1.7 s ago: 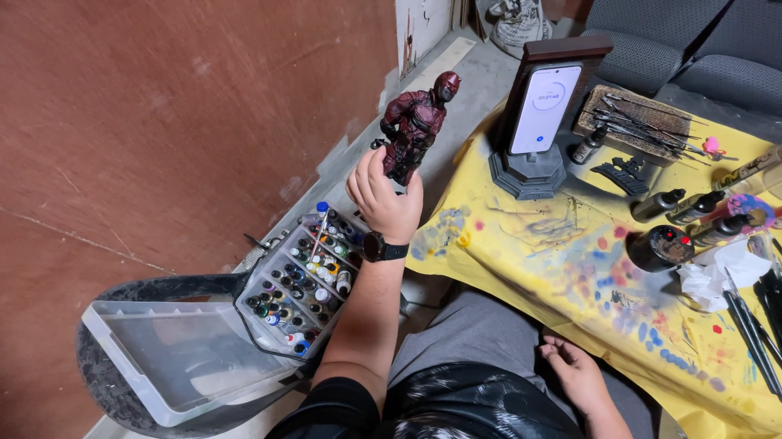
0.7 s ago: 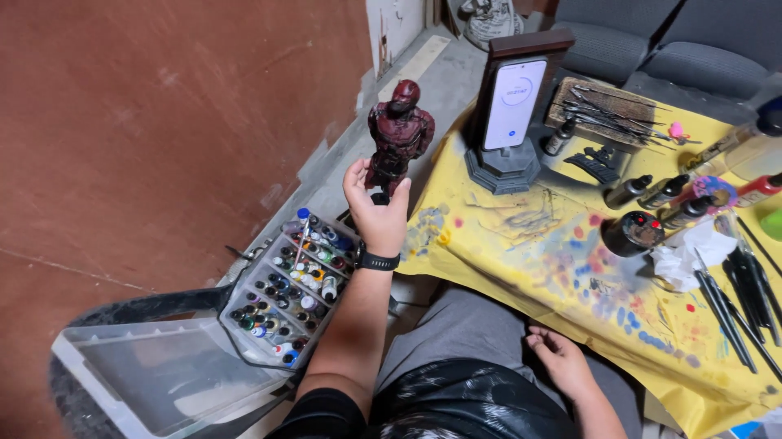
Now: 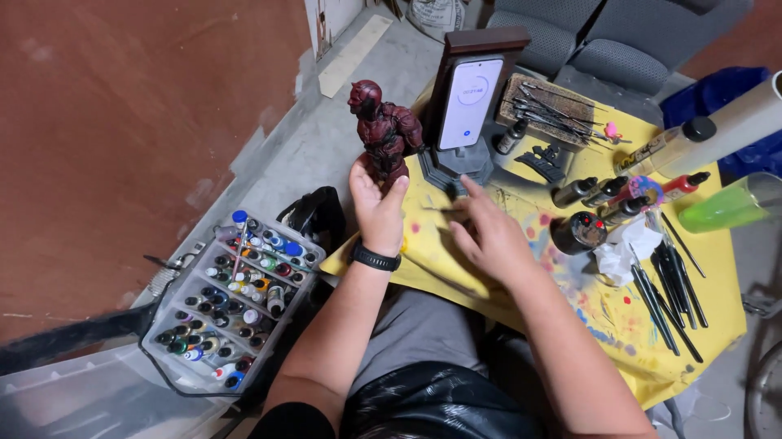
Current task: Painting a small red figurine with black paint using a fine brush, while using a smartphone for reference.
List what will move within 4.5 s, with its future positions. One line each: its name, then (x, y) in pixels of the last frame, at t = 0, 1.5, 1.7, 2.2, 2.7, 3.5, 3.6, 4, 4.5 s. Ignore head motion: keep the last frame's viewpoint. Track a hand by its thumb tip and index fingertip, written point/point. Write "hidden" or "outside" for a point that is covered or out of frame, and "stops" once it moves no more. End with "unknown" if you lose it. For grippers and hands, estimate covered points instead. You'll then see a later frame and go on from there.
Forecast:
left hand: (405, 177)/(362, 156) (410, 182)/(370, 156) (411, 180)/(372, 155) (411, 179)/(375, 153) stops
right hand: (453, 227)/(457, 210) (464, 171)/(473, 167) (466, 171)/(472, 163) (453, 158)/(462, 137) (457, 158)/(463, 141) (465, 154)/(471, 129) (463, 152)/(478, 117) (452, 152)/(478, 109) (469, 152)/(471, 143)

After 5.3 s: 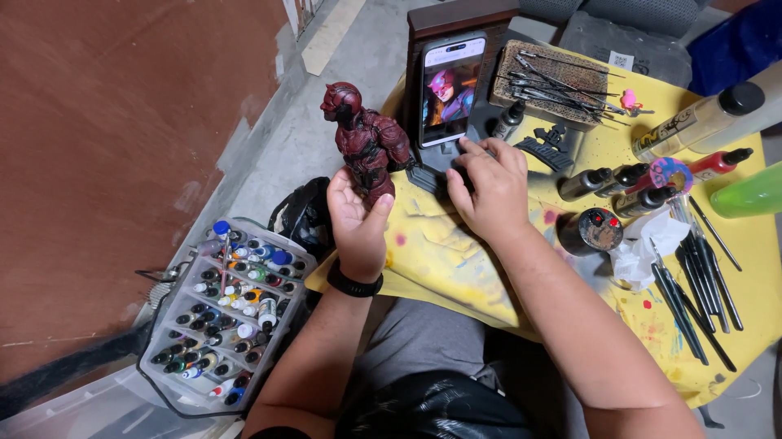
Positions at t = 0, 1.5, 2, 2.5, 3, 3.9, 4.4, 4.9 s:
right hand: (450, 168)/(459, 162) (451, 158)/(454, 152) (462, 155)/(464, 151) (441, 155)/(450, 130) (447, 154)/(468, 106) (429, 162)/(445, 114) (426, 165)/(442, 118) (451, 162)/(453, 147)

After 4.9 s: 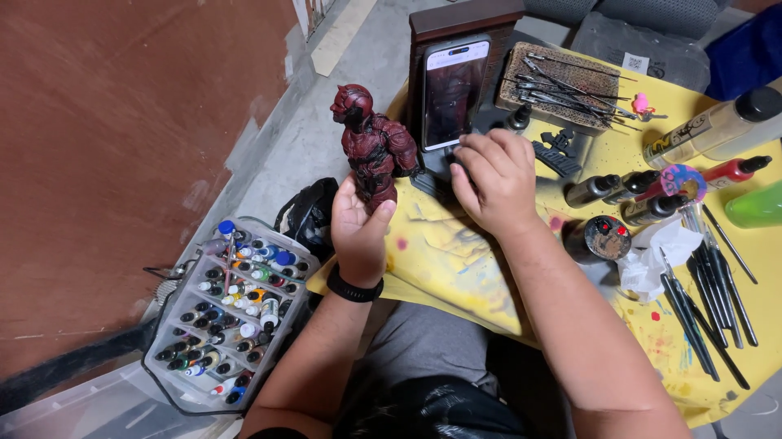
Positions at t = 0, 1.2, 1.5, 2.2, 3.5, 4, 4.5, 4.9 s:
right hand: (452, 166)/(455, 152) (451, 173)/(459, 178) (451, 172)/(459, 178) (437, 178)/(441, 153) (446, 171)/(452, 145) (444, 173)/(451, 142) (444, 171)/(453, 141) (450, 164)/(463, 130)

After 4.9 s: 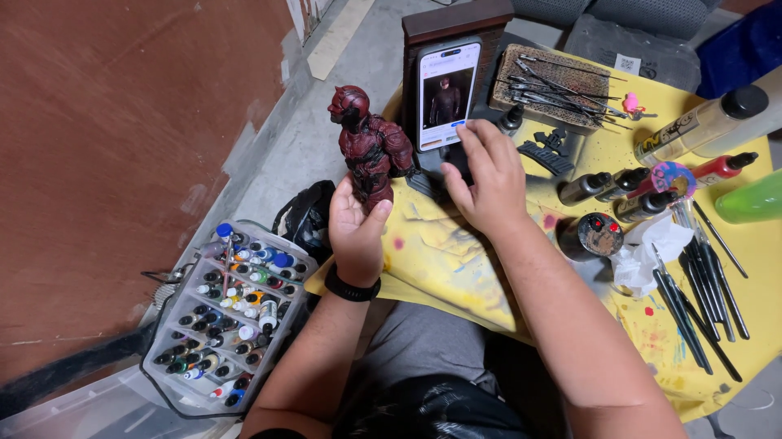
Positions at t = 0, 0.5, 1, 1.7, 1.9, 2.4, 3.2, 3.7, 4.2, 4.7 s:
right hand: (445, 163)/(457, 130) (448, 170)/(455, 171) (443, 172)/(453, 167) (448, 169)/(457, 167) (445, 175)/(454, 166) (438, 193)/(454, 174) (446, 188)/(460, 174) (426, 178)/(434, 167) (439, 173)/(444, 162) (433, 169)/(445, 141)

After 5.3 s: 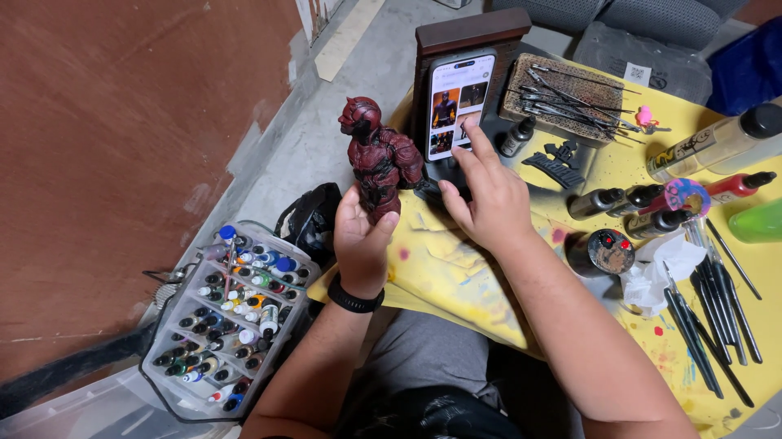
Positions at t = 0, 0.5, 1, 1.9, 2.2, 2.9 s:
right hand: (442, 182)/(454, 151) (442, 180)/(455, 148) (456, 188)/(464, 178) (450, 203)/(460, 177) (456, 199)/(466, 176) (458, 197)/(467, 175)

